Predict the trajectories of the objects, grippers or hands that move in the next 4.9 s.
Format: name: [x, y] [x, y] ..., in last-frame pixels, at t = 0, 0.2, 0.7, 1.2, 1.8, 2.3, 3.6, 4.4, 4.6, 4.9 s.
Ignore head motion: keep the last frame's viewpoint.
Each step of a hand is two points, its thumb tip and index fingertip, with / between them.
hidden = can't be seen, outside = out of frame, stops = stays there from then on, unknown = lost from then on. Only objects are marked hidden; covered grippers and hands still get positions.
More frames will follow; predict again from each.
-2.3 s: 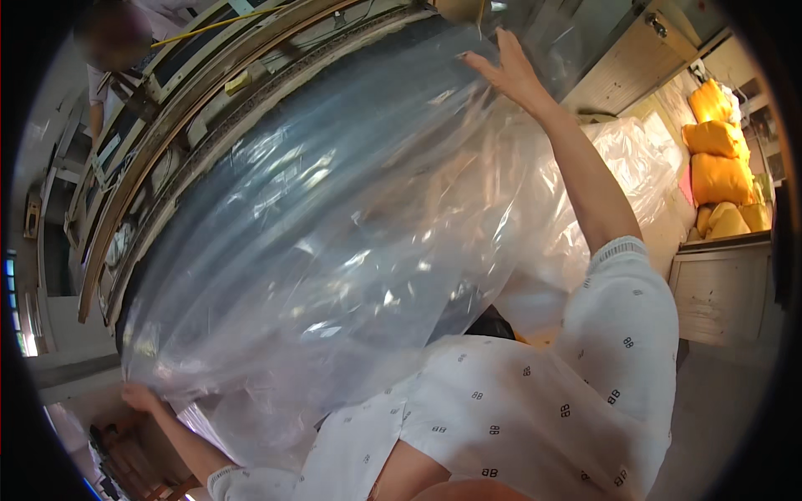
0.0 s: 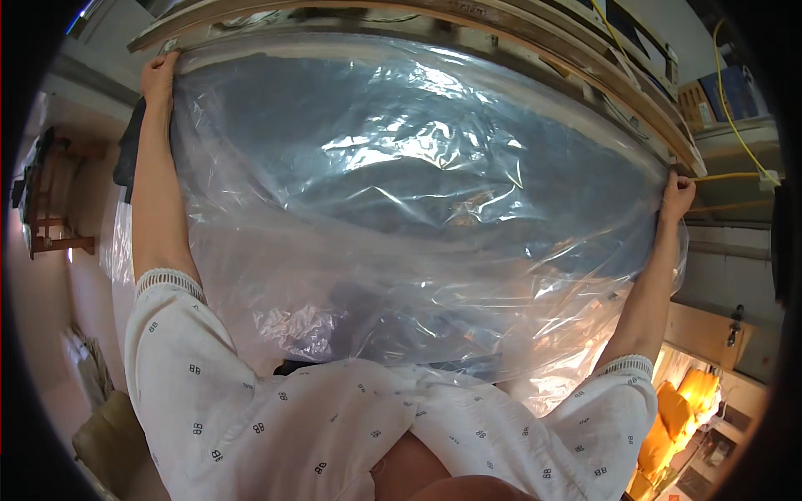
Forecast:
large clear plastic bag: [407, 207] [416, 209] [429, 205] [455, 250] [467, 263] [387, 263] [464, 264] [438, 252] [438, 236] [435, 220]
left hand: [172, 52]/[170, 56] [144, 68]/[154, 64] [128, 84]/[133, 82] [138, 129]/[146, 119] [261, 191]/[265, 185] [157, 215]/[161, 205] [565, 144]/[554, 111] [486, 120]/[473, 110] [466, 92]/[453, 82] [457, 61]/[449, 52]
right hand: [673, 168]/[674, 178] [681, 174]/[680, 186] [672, 197]/[674, 207] [604, 257]/[630, 238] [618, 210]/[629, 181] [534, 201]/[543, 156] [701, 187]/[698, 181] [645, 174]/[642, 172] [634, 157]/[631, 155] [631, 135]/[629, 135]

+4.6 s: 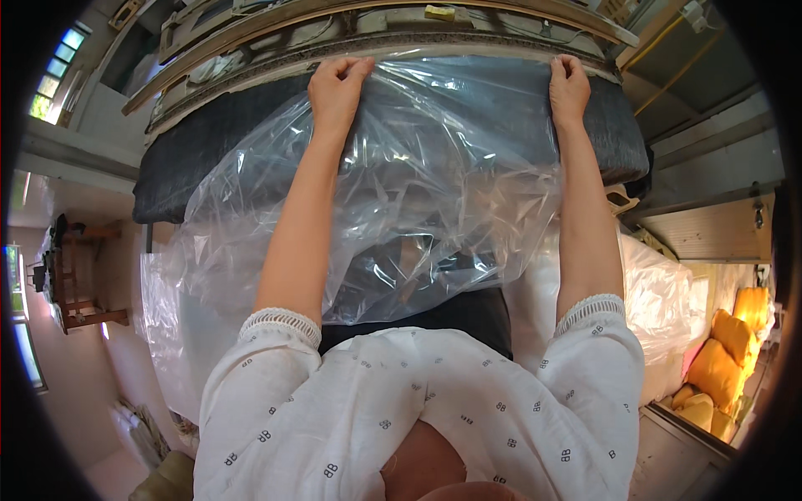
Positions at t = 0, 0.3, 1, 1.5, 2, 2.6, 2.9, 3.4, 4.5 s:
large clear plastic bag: [401, 188] [401, 180] [404, 181] [398, 184] [397, 175] [394, 155] [383, 158] [262, 188] [278, 128]
left hand: [372, 62]/[363, 61] [363, 45]/[358, 43] [354, 36]/[337, 41] [317, 47]/[310, 53] [318, 64]/[312, 68] [477, 290]/[495, 249] [359, 252]/[366, 239] [147, 258]/[146, 248] unknown
right hand: [557, 59]/[556, 61] [549, 45]/[551, 48] [548, 43]/[560, 46] [562, 43]/[574, 55] [542, 65]/[552, 74] [572, 88]/[573, 93] [564, 76]/[560, 75] [401, 120]/[401, 100] [537, 246]/[541, 239]

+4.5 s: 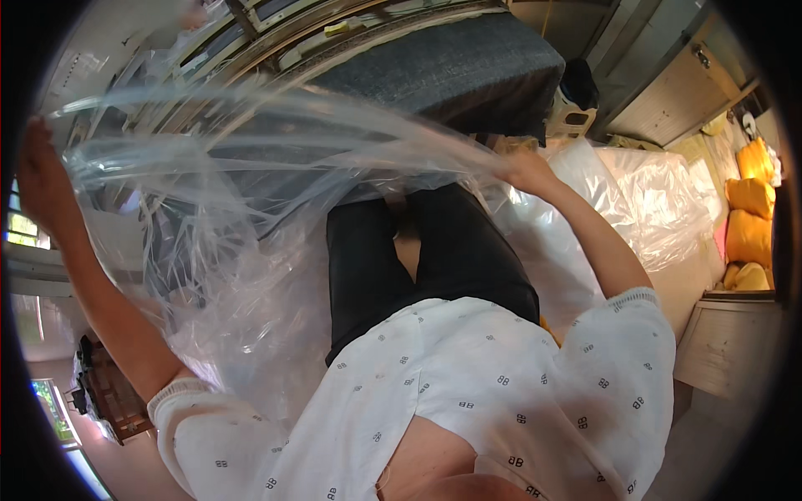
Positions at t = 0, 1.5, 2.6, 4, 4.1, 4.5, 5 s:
large clear plastic bag: [251, 175] [371, 147] [454, 126] [319, 238] [309, 243] [333, 224] [323, 216]
right hand: [506, 178]/[507, 171] [581, 128]/[581, 135] [635, 208]/[631, 204] [280, 202]/[251, 181] [289, 212]/[257, 190] unknown

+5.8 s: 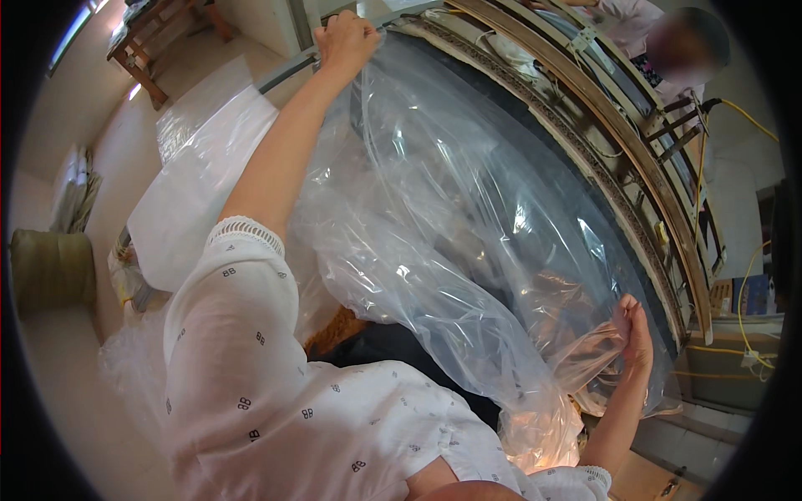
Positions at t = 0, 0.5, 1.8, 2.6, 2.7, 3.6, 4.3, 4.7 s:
large clear plastic bag: [457, 238] [471, 246] [506, 289] [508, 258] [508, 258] [514, 265] [532, 325] [558, 352]
left hand: [372, 36]/[366, 35] [398, 42]/[394, 41] [238, 46]/[241, 41] [458, 36]/[455, 34] [459, 36]/[457, 34] [408, 12]/[410, 18] [586, 206]/[585, 192] [606, 221]/[605, 214]
right hand: [633, 304]/[627, 315] [585, 405]/[581, 404] [667, 319]/[668, 317] [682, 335]/[682, 337] [683, 336]/[682, 338] [692, 333]/[683, 334] [634, 386]/[634, 382] [638, 428]/[635, 422]

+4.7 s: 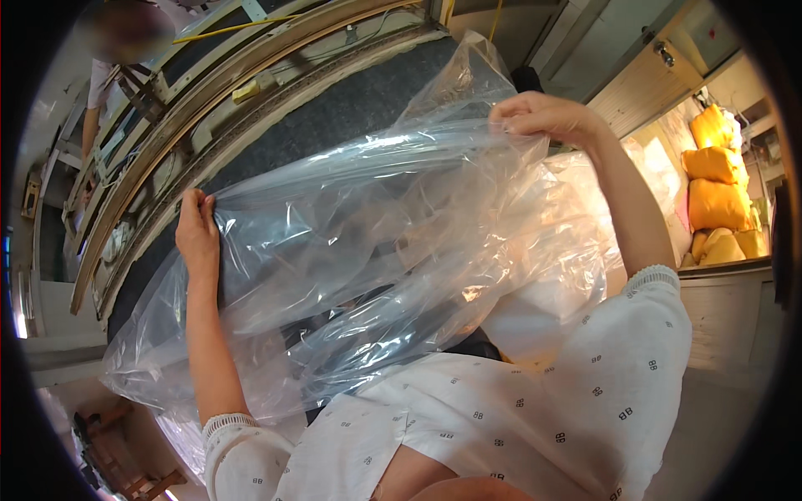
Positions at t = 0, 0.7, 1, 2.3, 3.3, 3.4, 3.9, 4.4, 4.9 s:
large clear plastic bag: [357, 250] [324, 267] [314, 279] [290, 250] [284, 270] [291, 280] [284, 257] [254, 300] [242, 324]
left hand: [209, 196]/[202, 199] [153, 322]/[157, 330] [155, 355]/[158, 359] [119, 256]/[121, 257] [112, 291]/[113, 290] [146, 278]/[143, 272] [199, 219]/[171, 202] [200, 376]/[196, 372] [126, 357]/[122, 354]
right hand: [510, 136]/[504, 136] [410, 151]/[404, 104] [398, 123]/[396, 97] [374, 44]/[382, 42] [384, 60]/[393, 61] [425, 41]/[432, 44] [375, 151]/[355, 122] [277, 140]/[277, 135] [203, 229]/[202, 222]

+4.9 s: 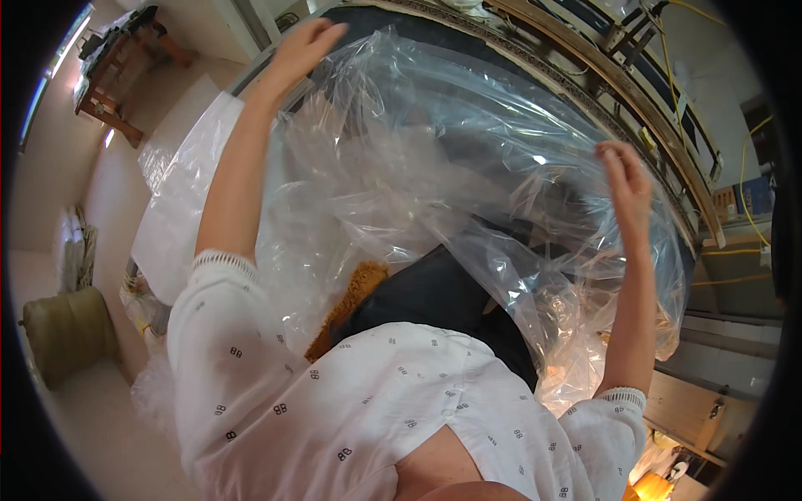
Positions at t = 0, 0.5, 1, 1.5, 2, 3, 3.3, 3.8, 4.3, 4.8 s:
large clear plastic bag: [495, 194] [513, 190] [533, 198] [534, 195] [518, 190] [536, 187] [576, 207] [641, 284] [648, 303] [654, 314]
left hand: [340, 35]/[330, 28] [383, 23]/[380, 26] [483, 32]/[479, 33] [467, 22]/[450, 12] [429, 11]/[425, 10] [321, 110]/[322, 107] [493, 307]/[545, 313] [603, 349]/[614, 347] [674, 257]/[680, 248] [683, 258]/[687, 247]
right hand: [606, 157]/[601, 149] [654, 199]/[656, 194] [680, 222]/[675, 221] [676, 215]/[673, 216] [678, 215]/[675, 216] [599, 227]/[598, 225] unknown

